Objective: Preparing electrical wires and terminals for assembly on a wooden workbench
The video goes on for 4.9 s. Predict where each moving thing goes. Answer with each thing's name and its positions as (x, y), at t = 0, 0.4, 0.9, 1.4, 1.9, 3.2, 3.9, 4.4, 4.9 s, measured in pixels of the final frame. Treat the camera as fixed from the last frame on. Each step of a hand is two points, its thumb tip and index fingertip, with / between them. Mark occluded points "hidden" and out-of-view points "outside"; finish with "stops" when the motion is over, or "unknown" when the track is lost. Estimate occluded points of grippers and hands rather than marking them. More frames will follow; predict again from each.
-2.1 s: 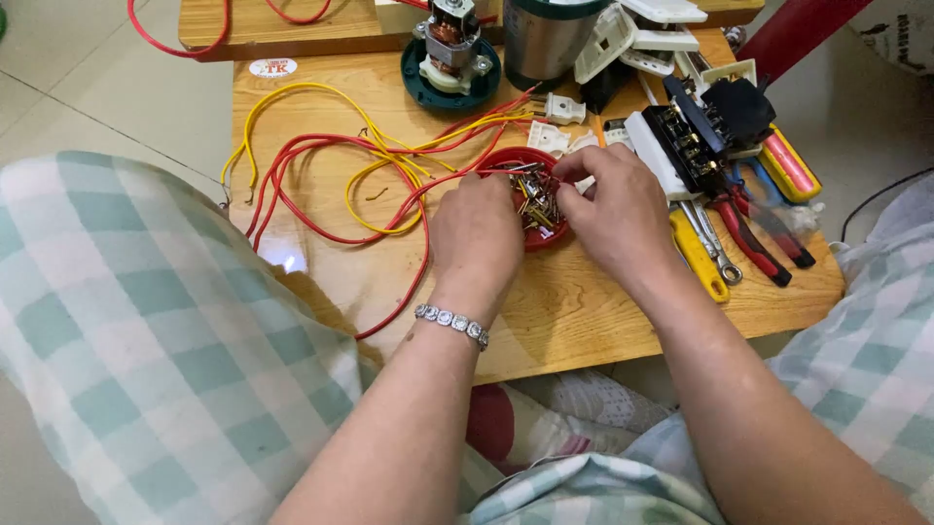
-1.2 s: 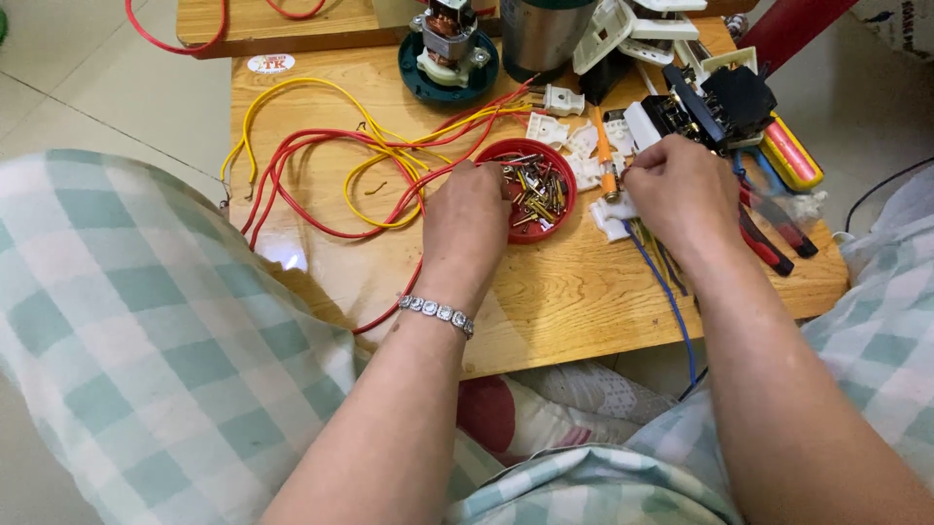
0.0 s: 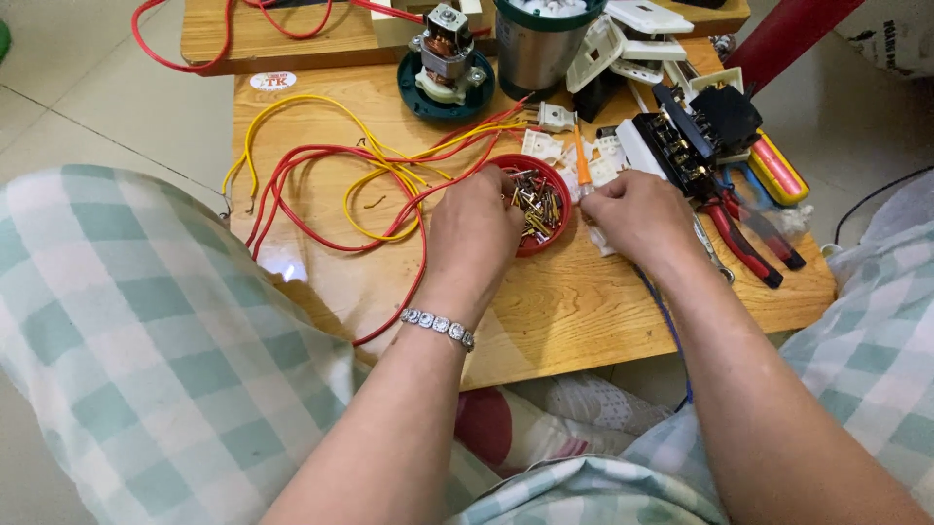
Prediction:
orange screwdriver: (582, 163) (595, 158) (539, 278) (533, 256) (536, 221) (542, 222) (540, 208) (539, 206) (545, 212)
left hand: (507, 210)/(508, 198) (516, 217)/(520, 207) (504, 205)/(502, 198) (480, 190)/(485, 187) (470, 162)/(476, 165) (486, 177)/(493, 177) stops
right hand: (591, 207)/(597, 211) (598, 196)/(596, 181) (529, 312)/(521, 303) (534, 283)/(516, 280) (549, 238)/(528, 264) (555, 232)/(534, 253) (556, 225)/(548, 255) (551, 225)/(534, 215) (550, 231)/(536, 206)

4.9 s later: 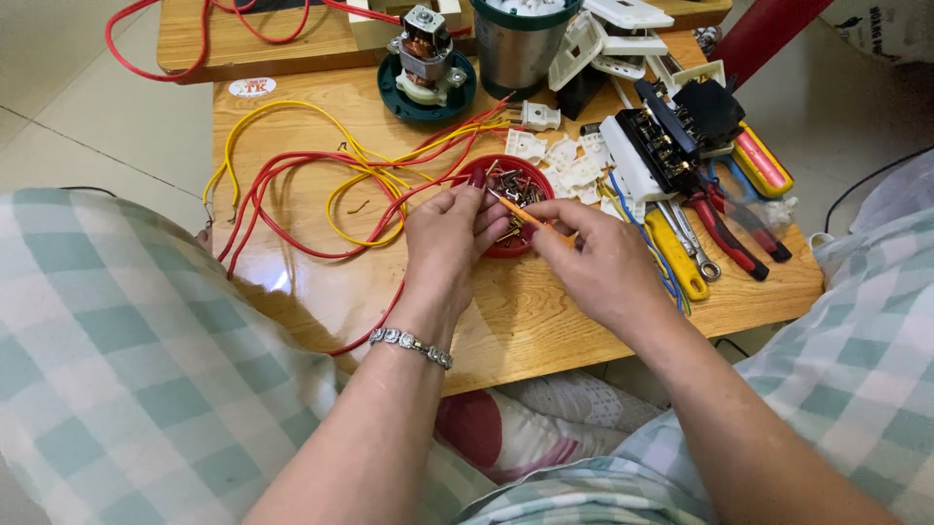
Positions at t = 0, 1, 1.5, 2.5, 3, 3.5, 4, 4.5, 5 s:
orange screwdriver: (533, 222) (537, 221) (539, 224) (547, 225) (547, 221) (594, 215) stops
small brass terminal pin: (486, 188) (485, 189) (485, 190) (496, 191) (498, 187) (539, 199) (539, 196) stops
left hand: (474, 185)/(486, 186) (476, 185)/(487, 189) (474, 185)/(485, 189) (487, 187)/(491, 186) (485, 184)/(491, 181) (524, 208)/(532, 203) (522, 209)/(531, 207) (540, 210)/(531, 204) (531, 194)/(532, 196)
right hand: (540, 240)/(525, 214) (541, 245)/(530, 212) (544, 245)/(524, 211) (545, 237)/(531, 206) (551, 236)/(535, 206) (563, 195)/(557, 191) (553, 199)/(553, 207) (562, 188)/(564, 200) (556, 191)/(554, 192)

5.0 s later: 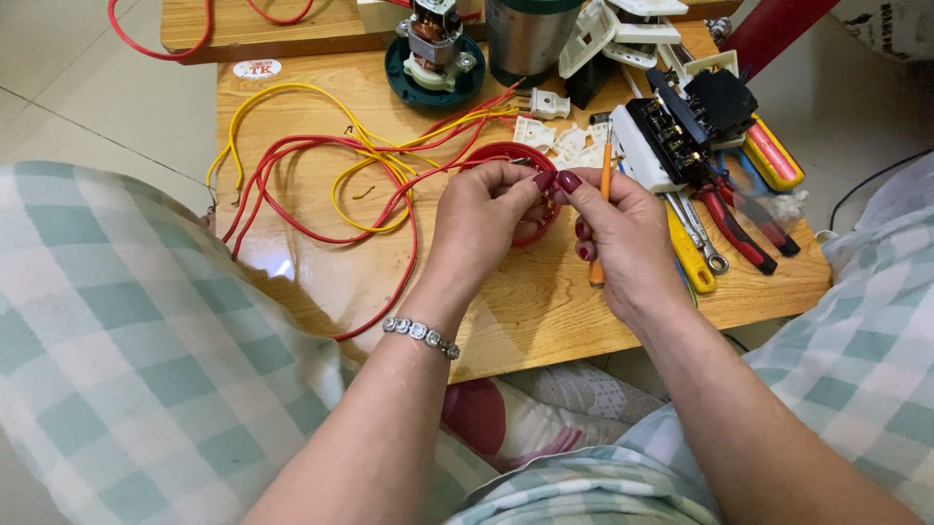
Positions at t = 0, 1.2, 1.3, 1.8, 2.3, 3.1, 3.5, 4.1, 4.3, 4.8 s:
small brass terminal pin: (555, 181) (557, 189) (561, 188) (566, 181) (577, 174) (576, 172) (577, 172) (576, 174) stops
left hand: (541, 181)/(541, 184) (541, 191)/(545, 193) (545, 195)/(544, 199) (482, 165)/(489, 151) (538, 190)/(548, 178) (545, 185)/(548, 179) (536, 184)/(540, 181) (529, 191)/(537, 182) (531, 197)/(536, 191) (525, 192)/(529, 189)
right hand: (567, 178)/(564, 179) (570, 182)/(570, 187) (572, 182)/(571, 190) (585, 174)/(581, 184) (598, 170)/(590, 181) stops

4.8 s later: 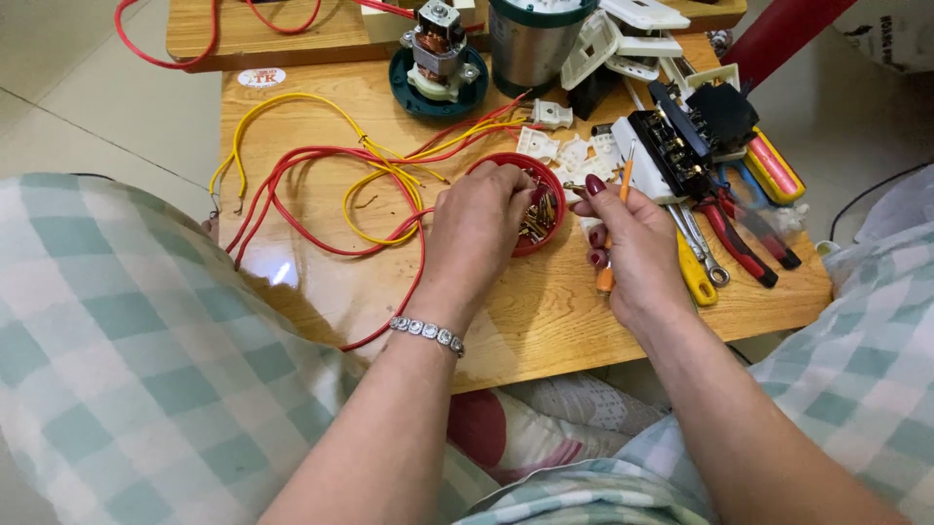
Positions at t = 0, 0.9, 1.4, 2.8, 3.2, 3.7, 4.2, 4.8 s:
left hand: (527, 200)/(530, 197) (526, 204)/(539, 191) (524, 196)/(535, 188) (527, 210)/(533, 197) (522, 213)/(532, 200) (527, 198)/(536, 187) (526, 196)/(554, 170) (526, 194)/(544, 176)

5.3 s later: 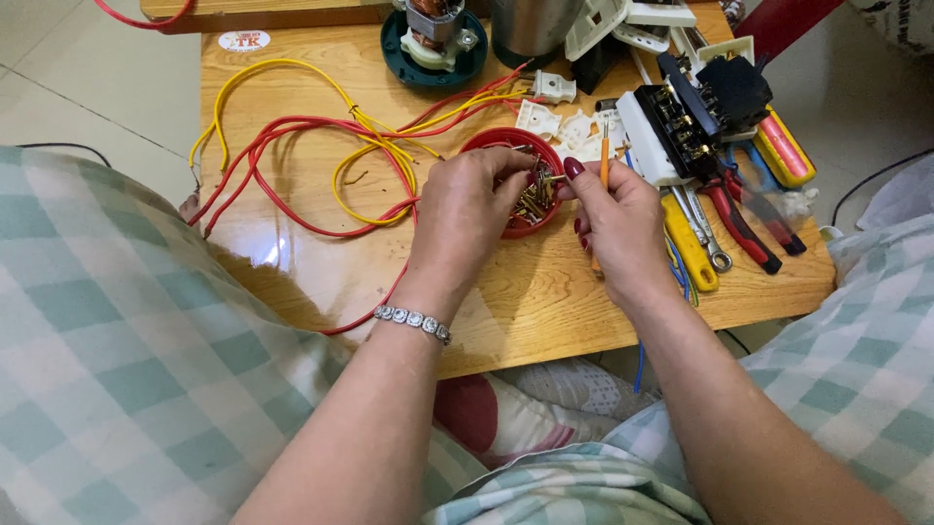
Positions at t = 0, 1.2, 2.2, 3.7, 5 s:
small brass terminal pin: (556, 178) (558, 179) (558, 180) (562, 181) (574, 168)
left hand: (522, 180)/(536, 165) (523, 194)/(528, 168) (529, 194)/(528, 188) (538, 203)/(536, 198) (521, 180)/(531, 172)
right hand: (575, 165)/(572, 182) (578, 165)/(573, 184) (577, 166)/(572, 184) (581, 170)/(575, 184) (594, 156)/(583, 170)

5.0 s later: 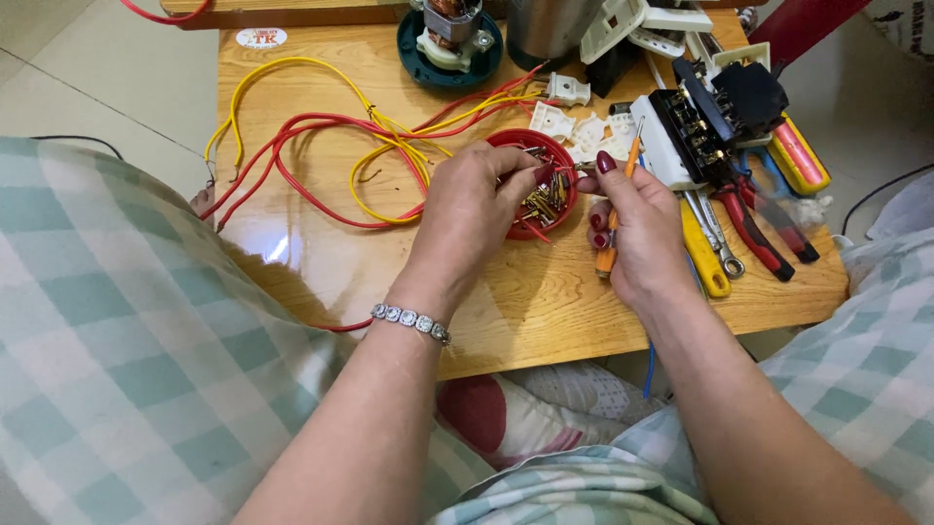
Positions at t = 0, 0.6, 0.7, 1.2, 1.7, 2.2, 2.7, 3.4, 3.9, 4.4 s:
orange screwdriver: (622, 197) (617, 196) (613, 196) (623, 197) (619, 195) (621, 194) (620, 194) (618, 185) stops
small brass terminal pin: (585, 166) (574, 171) (567, 174) (585, 168) (575, 170) (580, 170) (576, 170) (569, 179) (564, 184) (563, 191)
left hand: (532, 177)/(543, 169) (535, 178)/(542, 173) (536, 180)/(544, 174) (534, 182)/(541, 177) (534, 184)/(541, 180) (533, 181)/(540, 177) (532, 184)/(541, 179) (528, 192)/(538, 186) stops
right hand: (607, 155)/(595, 169) (594, 159)/(588, 173) (586, 162)/(581, 174) (604, 158)/(596, 170) (595, 162)/(589, 170) (600, 161)/(591, 167) (598, 160)/(591, 167) (591, 169)/(582, 180) (586, 173)/(576, 202) (583, 184)/(576, 194)

